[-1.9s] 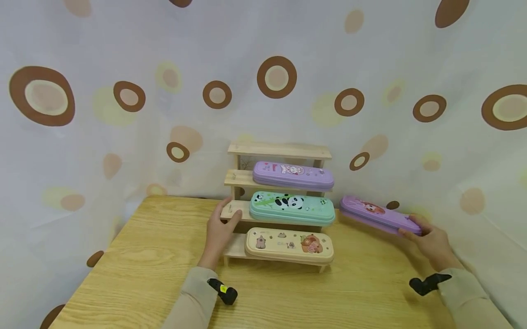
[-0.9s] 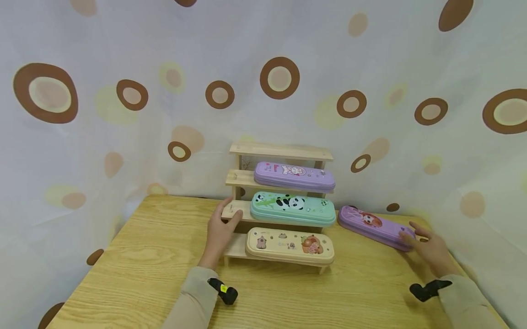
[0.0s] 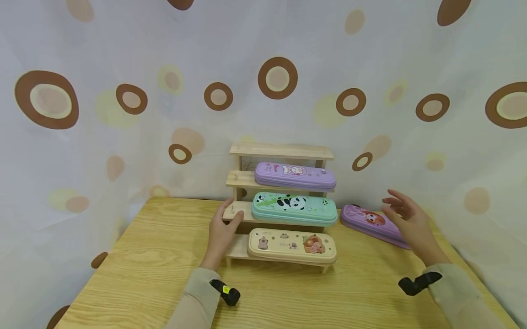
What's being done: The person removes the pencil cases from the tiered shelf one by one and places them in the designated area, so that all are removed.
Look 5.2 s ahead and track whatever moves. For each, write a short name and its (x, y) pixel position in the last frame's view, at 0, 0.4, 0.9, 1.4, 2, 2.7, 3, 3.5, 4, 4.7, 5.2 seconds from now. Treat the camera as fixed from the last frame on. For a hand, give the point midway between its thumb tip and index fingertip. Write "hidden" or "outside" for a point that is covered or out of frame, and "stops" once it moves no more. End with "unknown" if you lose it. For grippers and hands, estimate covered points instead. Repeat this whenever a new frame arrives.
lavender pencil case with bunny: (295, 175) (295, 175) (295, 175) (295, 175) (295, 175) (302, 180) (309, 182) (326, 186) (346, 189) (375, 195) (384, 215)
right hand: (387, 198) (368, 188) (346, 180) (330, 175) (319, 175) (327, 183) (334, 186) (350, 191) (372, 196) (402, 206) (411, 221)

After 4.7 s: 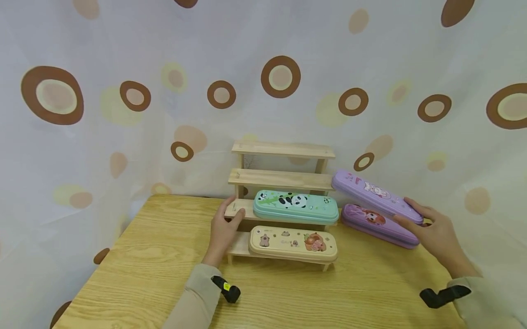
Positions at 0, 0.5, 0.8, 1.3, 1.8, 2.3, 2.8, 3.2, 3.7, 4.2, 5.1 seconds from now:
lavender pencil case with bunny: (376, 195) (385, 214) (383, 225) (380, 234) (380, 238) stops
right hand: (402, 205) (411, 220) (408, 229) (403, 237) (403, 243) (402, 248) (398, 233) (390, 221) (374, 210) (355, 204) (322, 205)

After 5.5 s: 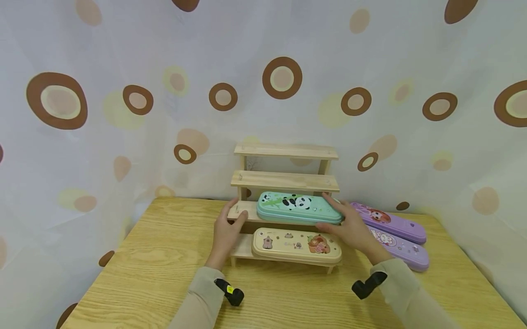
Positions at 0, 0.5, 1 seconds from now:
mint green panda pencil case: (300, 207) (308, 212) (320, 216)
right hand: (323, 206) (332, 212) (345, 217)

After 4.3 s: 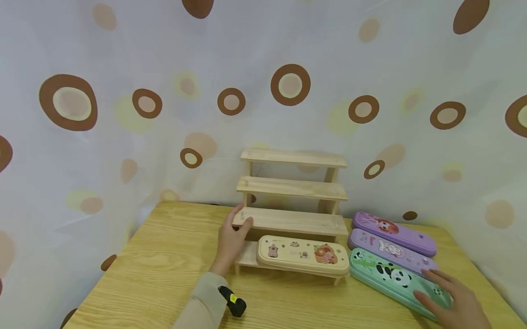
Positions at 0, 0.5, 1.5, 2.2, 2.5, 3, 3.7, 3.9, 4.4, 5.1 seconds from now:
cream pencil case with capybaras: (303, 254) (303, 254) (302, 253) (301, 252) (306, 251) (328, 257) (368, 272) (380, 277) (403, 292) hidden
right hand: (415, 276) (386, 263) (329, 251) (321, 251) (329, 250) (351, 257) (391, 272) (402, 279) (427, 295) unknown

